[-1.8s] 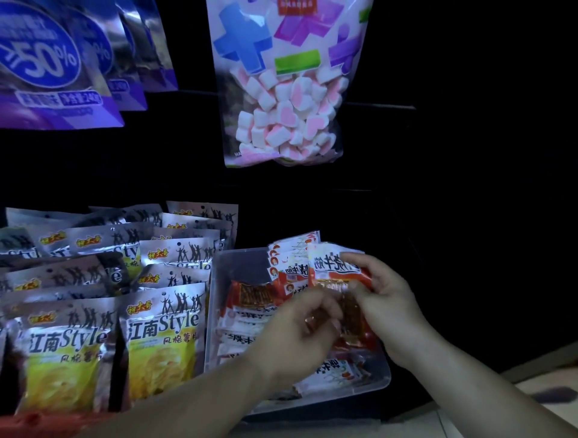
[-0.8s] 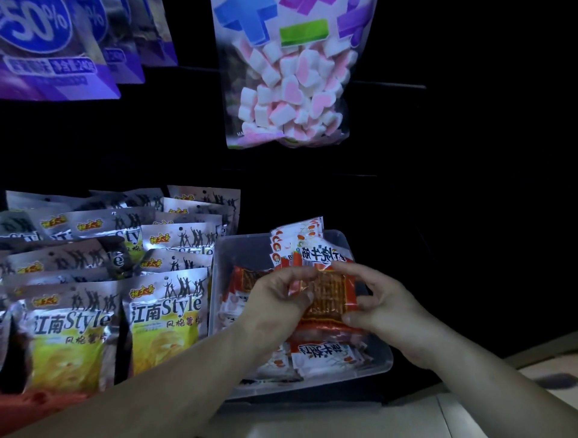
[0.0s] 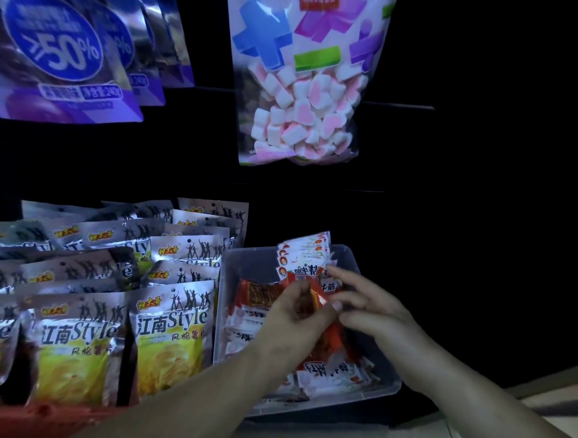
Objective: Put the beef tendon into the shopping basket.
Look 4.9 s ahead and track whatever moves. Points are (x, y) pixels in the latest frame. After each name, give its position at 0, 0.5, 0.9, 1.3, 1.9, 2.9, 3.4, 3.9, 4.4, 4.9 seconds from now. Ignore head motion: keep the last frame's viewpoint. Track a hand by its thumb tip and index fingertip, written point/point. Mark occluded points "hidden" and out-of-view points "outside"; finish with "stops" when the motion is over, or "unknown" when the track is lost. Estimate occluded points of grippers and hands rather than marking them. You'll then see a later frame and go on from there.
red and white beef tendon packet: (322, 316) (328, 303) (315, 309) (313, 300) (321, 287) (330, 321) (333, 334) (323, 307) (325, 306) (322, 296)
left hand: (340, 302)/(333, 289) (311, 317)/(314, 301) (288, 320)/(297, 305) (284, 317)/(297, 296) (286, 314)/(292, 300) (312, 327)/(314, 290) (314, 321)/(318, 299) (317, 322)/(316, 278) (319, 332)/(310, 271) (314, 306)/(324, 290)
right hand: (339, 318)/(324, 271) (341, 280)/(344, 283) (323, 336)/(328, 343) (326, 295)/(319, 269) (337, 274)/(343, 276) (345, 306)/(355, 255) (349, 289)/(354, 256) (338, 317)/(335, 271) (351, 310)/(341, 272) (347, 289)/(354, 250)

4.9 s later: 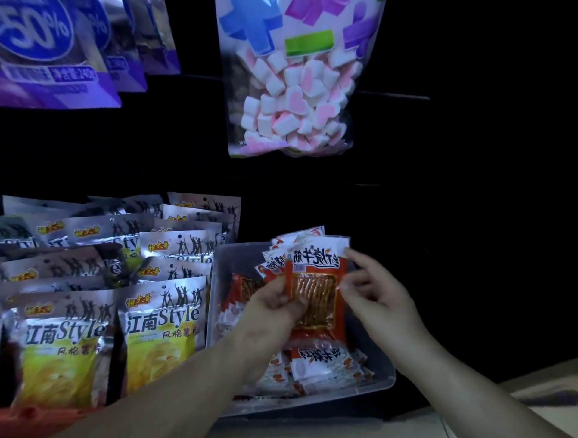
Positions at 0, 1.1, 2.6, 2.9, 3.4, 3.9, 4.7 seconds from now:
red and white beef tendon packet: (316, 292) (334, 311) hidden hidden hidden hidden hidden
red and white beef tendon packet: hidden hidden (304, 275) (331, 283) (325, 305) (297, 305) (237, 298)
left hand: (308, 301)/(318, 285) (274, 316)/(286, 305) (278, 294)/(288, 290) (278, 295)/(290, 293) (296, 278)/(296, 266) (264, 284)/(271, 281) (214, 285)/(229, 274)
right hand: (341, 284)/(349, 245) (343, 324)/(329, 294) (306, 266)/(308, 255) (338, 267)/(334, 263) (329, 281)/(331, 272) (337, 293)/(331, 280) (261, 287)/(278, 256)

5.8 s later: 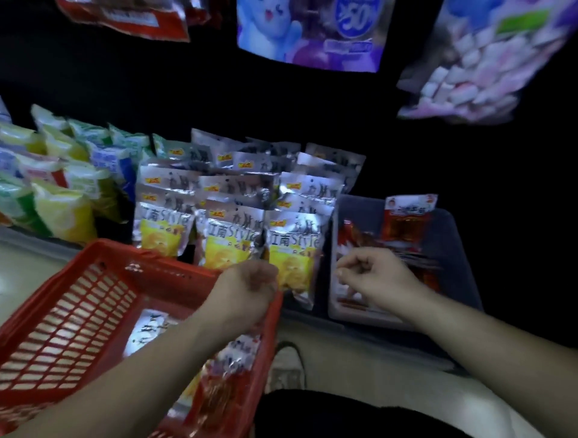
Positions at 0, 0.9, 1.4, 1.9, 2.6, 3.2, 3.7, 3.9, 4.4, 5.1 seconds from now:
red and white beef tendon packet: hidden (417, 264) (409, 234) (400, 216) (411, 249) (407, 245) (404, 234) (412, 234) (411, 227) (425, 237)
left hand: (270, 283)/(277, 276) (405, 243)/(406, 242) (402, 225)/(402, 224) (383, 206)/(385, 205) (401, 243)/(403, 232) (391, 232)/(397, 223) (388, 219)/(393, 216) (402, 232)/(408, 230) (398, 228)/(405, 224) (421, 230)/(404, 220)
right hand: (339, 271)/(339, 273) (433, 254)/(434, 252) (415, 242)/(419, 223) (414, 248)/(420, 223) (423, 242)/(425, 229) (428, 237)/(436, 216) (411, 245)/(432, 212) (419, 242)/(429, 220) (417, 231)/(417, 224) (434, 234)/(421, 229)

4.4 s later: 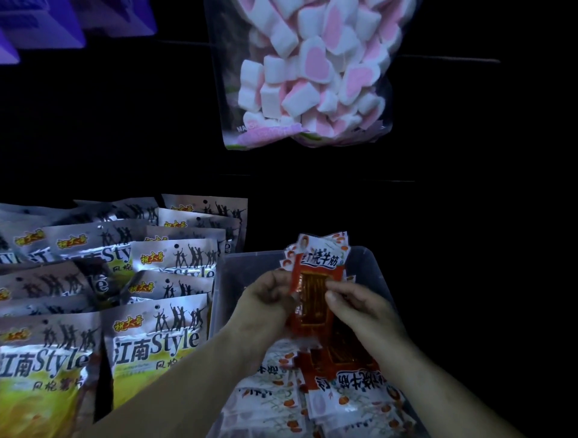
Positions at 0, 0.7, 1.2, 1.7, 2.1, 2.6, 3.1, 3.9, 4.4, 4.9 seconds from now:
red and white beef tendon packet: (315, 289) (339, 296) (336, 295) (326, 296) (333, 313) (328, 313) (320, 293) (327, 297) (338, 274) (363, 328)
left hand: (298, 295)/(307, 286) (330, 289)/(307, 280) (326, 293)/(317, 270) (326, 300)/(333, 282) (305, 317)/(324, 279) (308, 305)/(307, 279) (303, 285)/(296, 268) (291, 274)/(282, 266) (337, 298)/(328, 272) (349, 300)/(341, 269)
right hand: (323, 296)/(323, 283) (351, 288)/(335, 283) (356, 283)/(343, 282) (337, 298)/(349, 270) (358, 333)/(345, 315) (335, 310)/(340, 280) (329, 269)/(341, 274) (344, 281)/(346, 270) (348, 259)/(357, 268) (383, 300)/(393, 261)

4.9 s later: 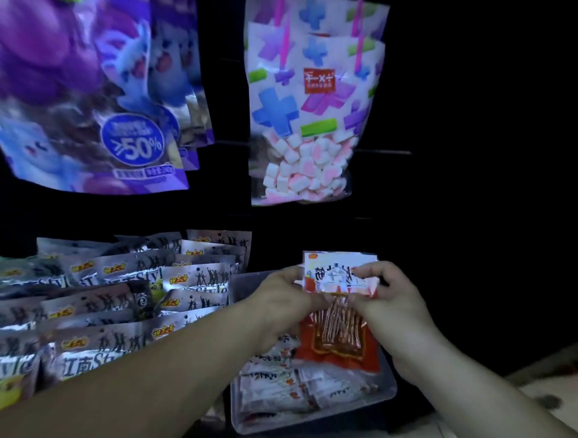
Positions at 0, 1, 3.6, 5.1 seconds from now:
red and white beef tendon packet: (338, 312) (376, 328) (311, 303) (310, 302)
left hand: (330, 297)/(324, 280) (349, 334)/(339, 312) (282, 316)/(290, 310) (301, 316)/(287, 287)
right hand: (349, 296)/(353, 273) (393, 316)/(403, 295) (341, 335)/(321, 327) (317, 320)/(312, 277)

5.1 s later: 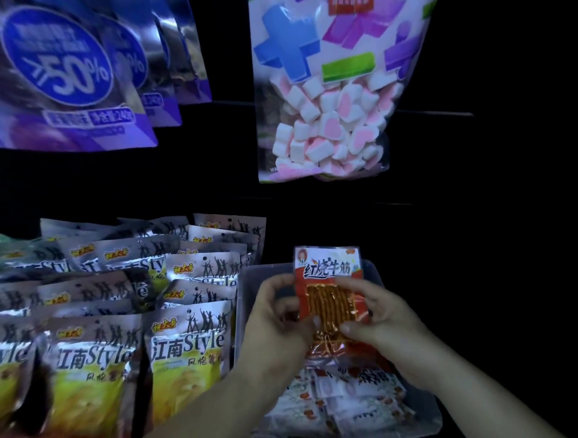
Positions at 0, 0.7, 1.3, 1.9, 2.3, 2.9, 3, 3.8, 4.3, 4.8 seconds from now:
red and white beef tendon packet: (331, 305) (342, 317) (328, 322) (333, 290) (338, 340) (328, 303) (328, 299) (341, 290) (331, 274) (334, 311)
left hand: (318, 322)/(302, 285) (332, 335)/(335, 318) (304, 313)/(291, 279) (315, 290)/(318, 269) (324, 362)/(332, 358) (299, 306)/(304, 291) (308, 300)/(299, 281) (317, 269)/(322, 255) (349, 290)/(341, 265) (343, 308)/(346, 284)
right hand: (339, 328)/(335, 274) (349, 302)/(346, 270) (347, 291)/(352, 285) (344, 279)/(345, 274) (358, 331)/(345, 319) (340, 319)/(331, 328) (346, 305)/(338, 297) (347, 292)/(364, 263) (331, 315)/(327, 258) (335, 309)/(337, 269)

